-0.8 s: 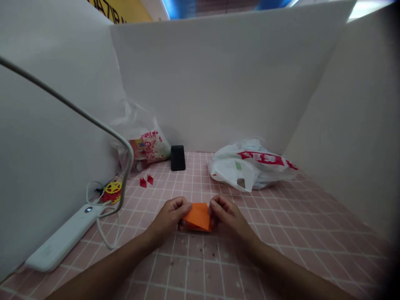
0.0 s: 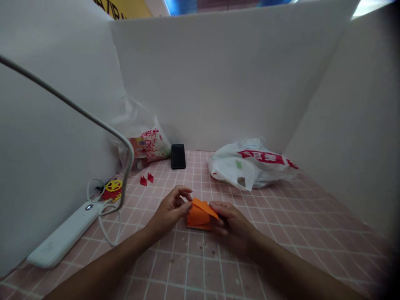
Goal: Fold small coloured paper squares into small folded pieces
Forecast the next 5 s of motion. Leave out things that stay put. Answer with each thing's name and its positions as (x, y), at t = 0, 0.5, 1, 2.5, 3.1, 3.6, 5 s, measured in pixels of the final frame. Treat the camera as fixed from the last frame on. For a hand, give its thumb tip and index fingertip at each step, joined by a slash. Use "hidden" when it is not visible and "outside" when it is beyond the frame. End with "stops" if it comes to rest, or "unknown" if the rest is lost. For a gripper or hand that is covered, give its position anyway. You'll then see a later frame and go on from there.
orange paper square: (204, 210) (198, 213) (200, 214) (198, 224) (197, 218) stops
left hand: (193, 204)/(192, 198) (197, 209)/(191, 214) (198, 210)/(191, 216) (201, 214)/(195, 215) (200, 214)/(194, 216) (199, 214)/(194, 218) (199, 209)/(198, 217)
right hand: (207, 207)/(213, 215) (205, 207)/(207, 215) (203, 209)/(210, 217) (199, 221)/(205, 221) (202, 216)/(203, 214) (205, 212)/(203, 211) (206, 215)/(206, 212)

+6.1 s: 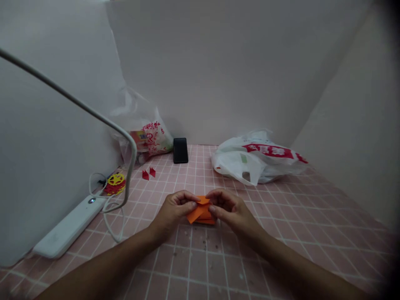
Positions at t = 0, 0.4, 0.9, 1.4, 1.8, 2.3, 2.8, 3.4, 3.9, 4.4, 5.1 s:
left hand: (200, 205)/(199, 201) (200, 207)/(199, 202) (200, 208)/(200, 205) (202, 205)/(199, 203) (204, 209)/(200, 201) (205, 211)/(201, 204) (203, 210)/(201, 208) (200, 210)/(202, 210) (204, 207)/(202, 214) stops
right hand: (209, 208)/(207, 200) (211, 208)/(210, 204) (213, 209)/(209, 208) (212, 209)/(208, 208) (208, 202)/(208, 209) (205, 208)/(210, 221) (204, 210)/(212, 220) (204, 210)/(212, 221) (203, 213)/(211, 224) (205, 208)/(214, 222) (203, 215)/(211, 221)

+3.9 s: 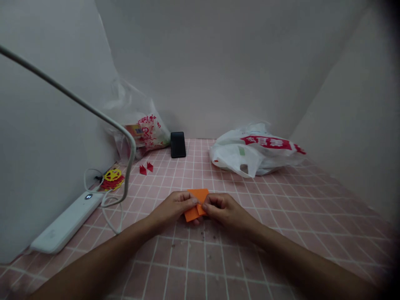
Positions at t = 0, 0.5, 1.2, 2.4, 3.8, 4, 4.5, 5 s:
right hand: (201, 206)/(208, 217) (203, 201)/(211, 214) (200, 208)/(209, 213) (202, 204)/(206, 210) (208, 207)/(204, 203) (207, 203)/(207, 199) (206, 200)/(207, 204) (204, 197)/(207, 204)

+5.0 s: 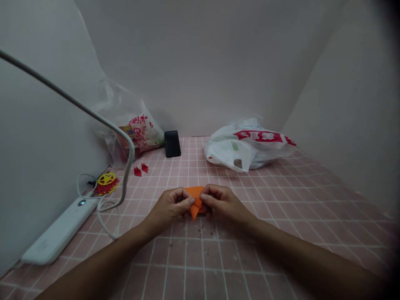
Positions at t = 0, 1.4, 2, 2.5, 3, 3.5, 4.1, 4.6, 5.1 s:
left hand: (196, 199)/(190, 205) (194, 197)/(190, 200) (194, 199)/(192, 199) (195, 200)/(193, 202) (194, 197)/(191, 202) (195, 196)/(189, 202) (193, 195)/(187, 200) (194, 195)/(188, 201) (191, 192)/(187, 199)
right hand: (199, 195)/(203, 202) (199, 202)/(194, 203) (200, 203)/(197, 207) (202, 203)/(196, 208) (203, 201)/(198, 206) (203, 202)/(196, 206) (202, 195)/(198, 198) (198, 197)/(203, 206) (200, 191)/(201, 202)

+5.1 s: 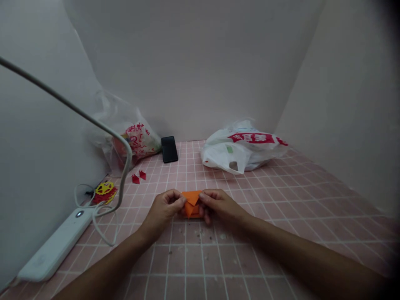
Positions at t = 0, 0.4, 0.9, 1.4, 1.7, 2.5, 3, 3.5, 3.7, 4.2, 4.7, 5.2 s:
left hand: (189, 197)/(184, 204) (191, 198)/(187, 205) (187, 199)/(183, 205) (194, 202)/(190, 211) (196, 205)/(189, 213) (194, 203)/(187, 211) (191, 200)/(186, 207) (191, 200)/(188, 208) (193, 202)/(191, 210) (192, 202)/(190, 210) (196, 207)/(198, 204) (193, 211)/(195, 207)
right hand: (197, 195)/(198, 207) (197, 203)/(199, 205) (193, 203)/(197, 207) (194, 207)/(198, 209) (192, 205)/(194, 206) (193, 203)/(201, 211) (191, 207)/(200, 213) (194, 200)/(196, 212) (194, 203)/(195, 214) (194, 204)/(192, 212) (201, 208)/(205, 214) (203, 208)/(202, 218)

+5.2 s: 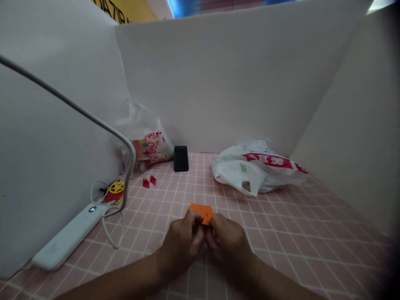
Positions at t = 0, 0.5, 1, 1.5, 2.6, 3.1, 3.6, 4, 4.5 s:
orange paper square: (206, 221) (208, 226) (207, 229) (209, 232) (206, 226) (203, 219) (203, 214) (202, 217) (203, 219)
left hand: (202, 227)/(204, 224) (203, 233)/(204, 239) (203, 222)/(204, 221) (208, 227)/(205, 231) (204, 220)/(199, 226) (201, 214)/(196, 220) (203, 216)/(196, 218) (204, 220)/(202, 213) (203, 220)/(201, 216)
right hand: (212, 227)/(210, 237) (219, 229)/(212, 227) (213, 235)/(207, 236) (211, 230)/(206, 229) (211, 224)/(207, 227) (209, 218)/(207, 213) (207, 218)/(209, 215) (206, 220)/(205, 225) (208, 217)/(207, 224)

